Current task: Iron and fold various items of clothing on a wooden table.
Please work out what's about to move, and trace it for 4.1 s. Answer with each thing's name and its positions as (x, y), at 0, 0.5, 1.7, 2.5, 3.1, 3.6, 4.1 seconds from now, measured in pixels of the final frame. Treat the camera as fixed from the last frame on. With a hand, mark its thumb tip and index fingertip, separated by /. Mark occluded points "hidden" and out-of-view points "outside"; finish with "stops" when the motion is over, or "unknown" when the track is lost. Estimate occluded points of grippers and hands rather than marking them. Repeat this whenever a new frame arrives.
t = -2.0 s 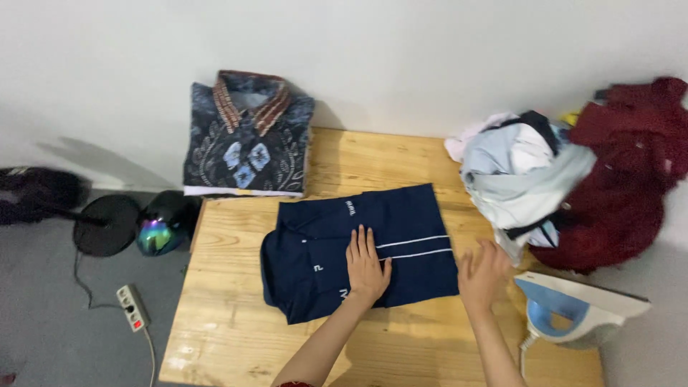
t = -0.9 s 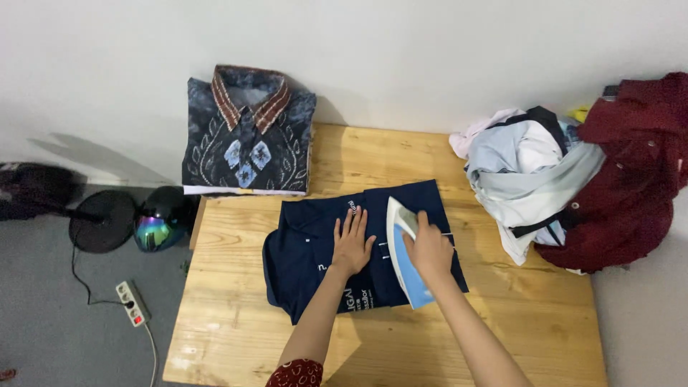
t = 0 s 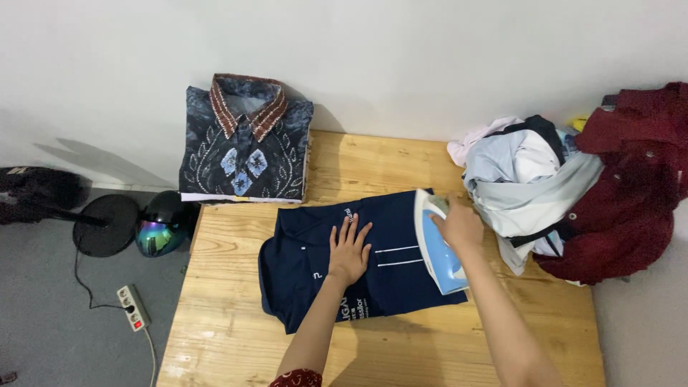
navy blue collared shirt: (363, 260) (363, 260) (363, 260) (363, 260) (362, 259) (423, 253) (409, 263)
blue and white iron: (441, 243) (432, 255) (503, 271) (523, 268) stops
left hand: (369, 245)/(369, 223) (381, 270)/(365, 229) (387, 253)/(382, 223) (329, 232)/(317, 209) (287, 221)/(276, 218) (407, 192)/(401, 180) (362, 230)/(352, 225)
right hand: (433, 216)/(451, 198) (424, 240)/(441, 221) (498, 274)/(515, 269) (492, 315)/(496, 320) (305, 327)/(291, 318) (463, 301)/(483, 298) (457, 276)/(464, 273)

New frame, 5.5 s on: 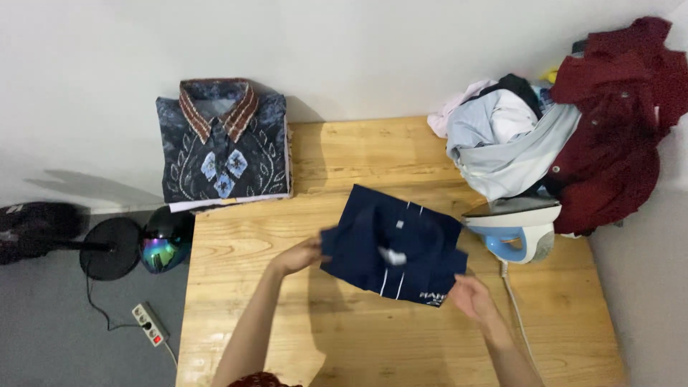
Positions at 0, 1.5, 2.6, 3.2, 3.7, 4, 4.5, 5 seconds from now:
navy blue collared shirt: (394, 247) (373, 266) (374, 262) (375, 257) (375, 257) (374, 265) (385, 239) (385, 219)
left hand: (326, 255)/(340, 240) (342, 209)/(348, 214) (336, 212)/(314, 189) (377, 208)/(371, 182) (344, 223)/(349, 203) (315, 286)/(338, 266) (337, 244)/(341, 234) (342, 211)/(334, 208)
right hand: (457, 275)/(439, 265) (419, 217)/(412, 219) (416, 230)/(427, 213) (381, 209)/(384, 181) (400, 227)/(391, 205) (431, 300)/(399, 291) (435, 239)/(428, 235) (435, 209)/(447, 204)

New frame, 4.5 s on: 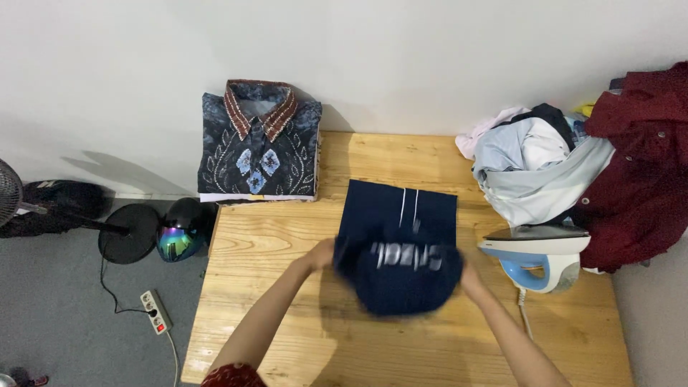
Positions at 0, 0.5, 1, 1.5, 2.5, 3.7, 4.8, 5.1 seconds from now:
navy blue collared shirt: (399, 249) (401, 230) (407, 214) (405, 194) (393, 226) (388, 218) stops
blue and white iron: (536, 258) (536, 258) (536, 258) (536, 258) (536, 258) (536, 258) (445, 265) (430, 244)
left hand: (351, 250)/(355, 240) (359, 216)/(350, 213) (351, 192)/(354, 191) (358, 172)/(354, 168) (339, 239)/(332, 238) (363, 234)/(337, 209) (398, 197)/(392, 200) (395, 198)/(390, 201)
right hand: (449, 255)/(442, 251) (453, 225)/(466, 221) (462, 201)/(470, 200) (456, 185)/(464, 181) (440, 250)/(444, 234) (411, 227)/(429, 207) (449, 248)/(464, 225) (430, 222)/(440, 199)

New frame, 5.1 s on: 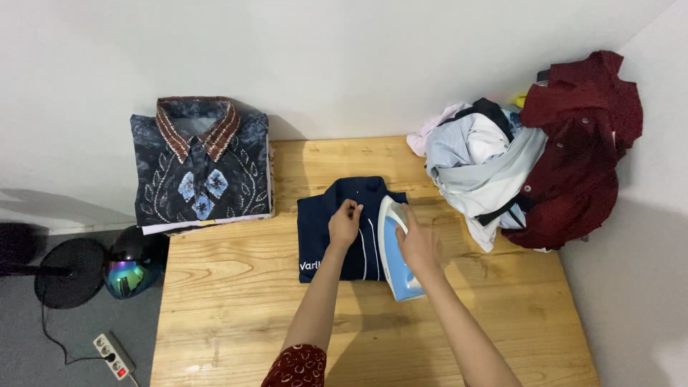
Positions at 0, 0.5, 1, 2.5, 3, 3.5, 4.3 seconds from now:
blue and white iron: (399, 249) (418, 246) (388, 272) (329, 267) (328, 265) (367, 277) (480, 229)
left hand: (361, 205)/(356, 208) (356, 214)/(354, 204) (322, 259)/(310, 248) (314, 267)/(312, 259) (308, 277)/(303, 258) (306, 263)/(300, 253) (357, 276)/(353, 248)
right hand: (397, 227)/(404, 203) (415, 225)/(423, 204) (385, 253)/(388, 227) (321, 243)/(322, 218) (319, 241)/(321, 215) (362, 254)/(374, 234) (479, 247)/(511, 237)

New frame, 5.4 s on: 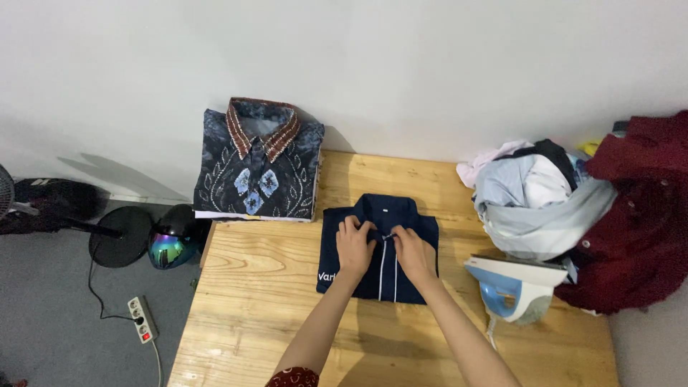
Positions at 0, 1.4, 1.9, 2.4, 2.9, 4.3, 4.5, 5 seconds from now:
navy blue collared shirt: (380, 250) (381, 243) (389, 250) (260, 158) (262, 169) (249, 163) stops
blue and white iron: (516, 288) (516, 288) (516, 288) (516, 288) (516, 288) (516, 288) (502, 277) (575, 326)
left hand: (374, 243)/(373, 227) (325, 225)/(319, 213) (338, 239)/(333, 232) (196, 164)/(187, 163) (191, 169)/(199, 174) (396, 312)/(398, 281) (396, 323)/(403, 285) (419, 295)/(419, 263)
right hand: (395, 239)/(392, 226) (430, 235)/(448, 224) (433, 253)/(438, 249) (332, 154)/(342, 151) (326, 174)/(326, 192) (529, 273)/(576, 283) (493, 287)/(522, 290) (571, 334)/(589, 337)

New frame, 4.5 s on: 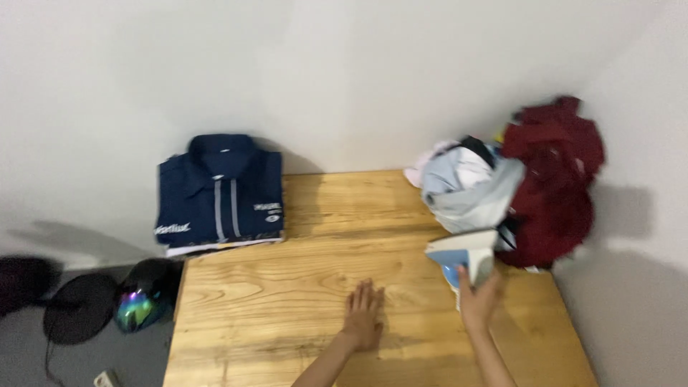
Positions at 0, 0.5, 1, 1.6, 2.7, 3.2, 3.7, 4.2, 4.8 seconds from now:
blue and white iron: (464, 258) (529, 287) (550, 291) (557, 294) (575, 302) stops
maroon button shirt: (550, 185) (550, 185) (556, 176) (558, 168) (488, 193) (404, 216) (291, 216) (329, 269) (370, 267)
pale blue-grey and white garment: (468, 191) (468, 191) (468, 191) (468, 191) (468, 191) (468, 191) (418, 199) (415, 201) (549, 148)
left hand: (382, 323)/(383, 286) (399, 293)/(393, 264) (529, 237)/(537, 204) (481, 178)/(484, 168) (407, 189)/(421, 202) (351, 217)/(363, 211) (303, 213)/(322, 207) (347, 330)/(319, 292) (331, 313)/(332, 263)
right hand: (458, 268)/(483, 266) (528, 294)/(543, 295) (547, 300)/(561, 305) (543, 298)/(564, 305) (420, 251)/(431, 256) (475, 249)/(481, 222) (429, 230)/(432, 209) (450, 215)/(451, 208) (573, 160)/(601, 134)

